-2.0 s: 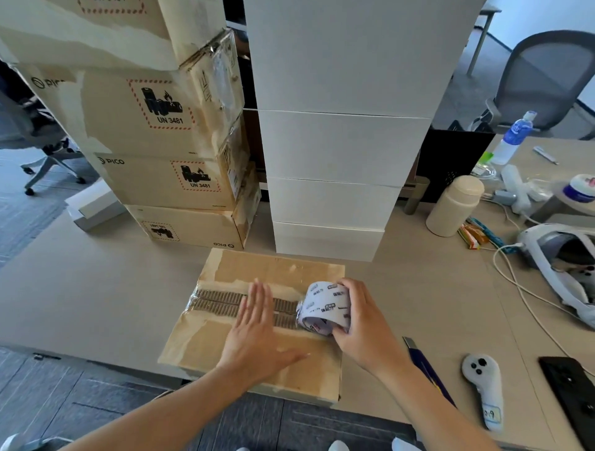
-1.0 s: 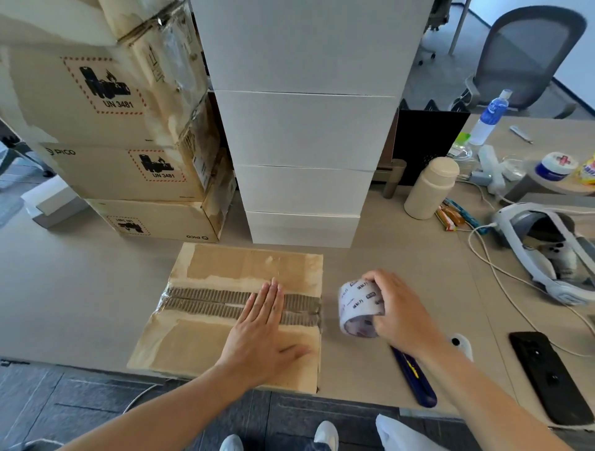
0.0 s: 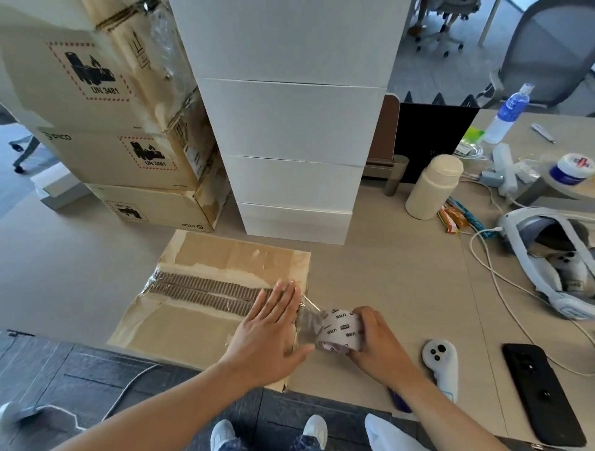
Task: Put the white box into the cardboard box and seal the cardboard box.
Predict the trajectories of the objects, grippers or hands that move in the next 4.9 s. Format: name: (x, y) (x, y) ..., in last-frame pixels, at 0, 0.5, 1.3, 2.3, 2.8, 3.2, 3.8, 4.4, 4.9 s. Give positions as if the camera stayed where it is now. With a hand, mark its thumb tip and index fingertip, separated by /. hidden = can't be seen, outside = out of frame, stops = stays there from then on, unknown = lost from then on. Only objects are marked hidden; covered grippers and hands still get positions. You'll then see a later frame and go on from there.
roll of clear packing tape: (339, 331) (349, 331) (358, 337) (354, 339) (356, 338) (356, 337) (359, 341) (366, 343) (386, 325)
blue utility knife: (400, 400) (400, 400) (400, 400) (397, 364) (389, 290) (343, 319) (371, 274) (394, 367) (399, 364)
left hand: (311, 339)/(297, 283) (299, 337)/(310, 291) (357, 349)/(362, 328) (335, 326)/(336, 332) (339, 329)/(336, 329) (335, 329)/(330, 331) (340, 329)/(339, 330) (353, 329)/(348, 327) (369, 312)/(366, 308)
right hand: (341, 348)/(349, 318) (347, 352)/(351, 314) (345, 353)/(346, 316) (393, 370)/(406, 366) (401, 293)/(376, 289) (348, 299)/(340, 306) (382, 285)/(378, 275) (392, 357)/(396, 353) (395, 349)/(399, 318)

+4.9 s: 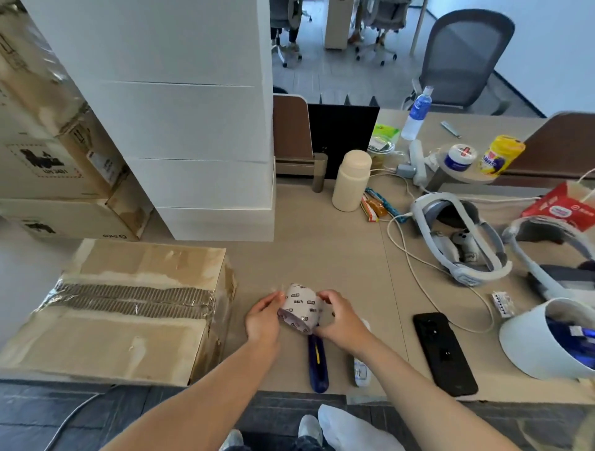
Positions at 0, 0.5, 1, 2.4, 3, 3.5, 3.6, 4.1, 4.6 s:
roll of clear packing tape: (300, 309) (345, 275) (345, 268) (347, 257) (340, 261) stops
left hand: (286, 299)/(284, 295) (319, 232)/(316, 229) (323, 239)/(318, 234) (330, 308)/(336, 283) (307, 271)/(314, 265) (208, 278)/(213, 260) (204, 302)/(209, 266) (201, 334)/(209, 271) (204, 332)/(209, 269)
right hand: (308, 330)/(314, 301) (342, 261)/(346, 269) (342, 253)/(347, 259) (330, 247)/(327, 254) (317, 233)/(323, 236) (242, 273)/(243, 279) (235, 286)/(235, 297) (230, 306)/(233, 309) (234, 308)/(261, 297)

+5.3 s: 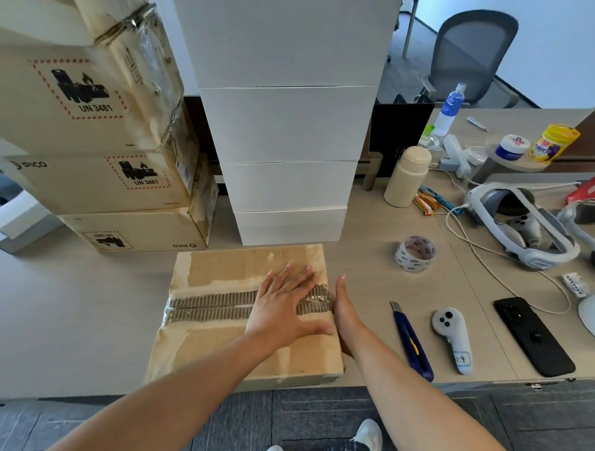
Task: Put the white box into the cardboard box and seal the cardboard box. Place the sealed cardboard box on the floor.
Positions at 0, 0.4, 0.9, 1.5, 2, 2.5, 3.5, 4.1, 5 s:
cardboard box with torn, taped seam: (247, 312) (251, 315) (252, 314) (254, 313) (255, 313) (211, 318) outside outside outside
left hand: (335, 329)/(317, 268) (233, 306)/(231, 273) (216, 318)/(229, 290) (201, 314)/(197, 304) (203, 311)/(176, 299) (143, 332)/(117, 319) outside outside outside
right hand: (344, 277)/(308, 287) (262, 300)/(260, 264) (273, 320)/(266, 291) (292, 307)/(308, 301) (288, 305)/(318, 284) (239, 295)/(263, 267) outside outside outside

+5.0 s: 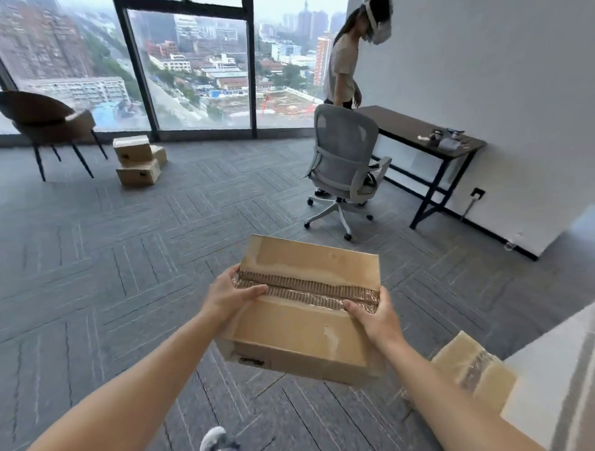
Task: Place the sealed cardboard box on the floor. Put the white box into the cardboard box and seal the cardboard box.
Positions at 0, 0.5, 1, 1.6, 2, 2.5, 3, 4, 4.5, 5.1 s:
cardboard box with torn, taped seam: (305, 305) (361, 264) (433, 315) (432, 409) (401, 448) outside outside outside outside hidden
left hand: (269, 287)/(251, 268) (342, 235)/(341, 220) (428, 280)/(437, 268) (440, 378)/(463, 374) (415, 424)/(434, 426) (401, 442)/(417, 448) outside outside outside unknown
right hand: (343, 301)/(369, 286) (391, 280)/(431, 292) (451, 342)/(491, 382) (428, 442)/outside outside outside outside outside outside unknown

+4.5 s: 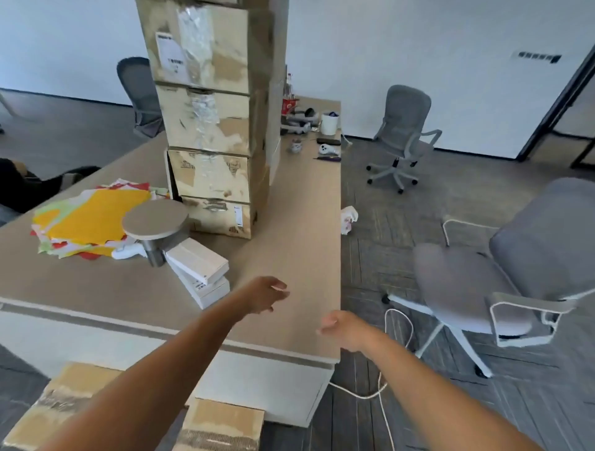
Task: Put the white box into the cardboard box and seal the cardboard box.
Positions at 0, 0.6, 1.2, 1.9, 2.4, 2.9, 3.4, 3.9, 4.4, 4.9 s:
cardboard box with loose flaps: hidden outside outside outside outside outside (351, 31) (323, 139) (300, 181) (298, 189)
left hand: (289, 290)/(287, 287) (347, 161)/(337, 161) outside outside outside outside (360, 21)/outside (336, 130)/(328, 115) (309, 175)/(297, 172) (300, 168)/(292, 188)
right hand: (316, 331)/(318, 326) (366, 177)/(362, 177) outside outside outside outside (365, 23)/outside (339, 118)/(333, 102) (313, 152)/(301, 143) (304, 149)/(299, 157)

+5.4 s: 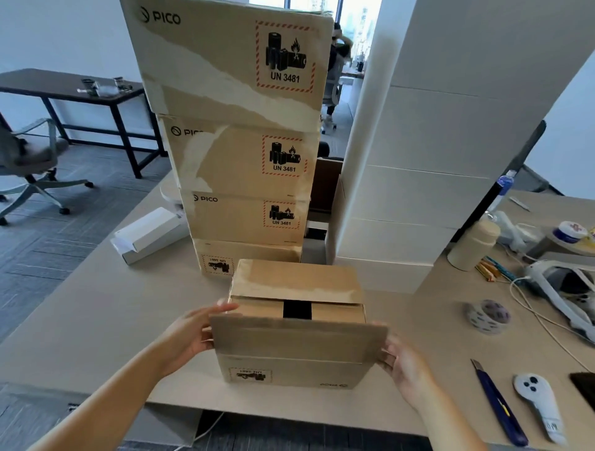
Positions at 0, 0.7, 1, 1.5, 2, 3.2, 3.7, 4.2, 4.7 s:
cardboard box with loose flaps: (297, 325) (293, 332) (292, 345) (293, 338) (296, 333) (292, 320) (300, 344) (296, 334) (290, 318)
left hand: (228, 299)/(239, 308) (250, 363)/(253, 332) (253, 355)/(252, 338) (278, 336)/(260, 279) (261, 310)/(255, 273) (250, 296)/(256, 246) (239, 308)/(258, 274) (233, 298)/(255, 264) (229, 281)/(247, 247)
right hand: (384, 329)/(371, 329) (347, 368)/(351, 338) (344, 351)/(352, 351) (304, 335)/(347, 291) (330, 313)/(354, 290) (361, 318)/(364, 278) (375, 347)/(376, 303) (365, 328)/(370, 290) (354, 305)/(359, 277)

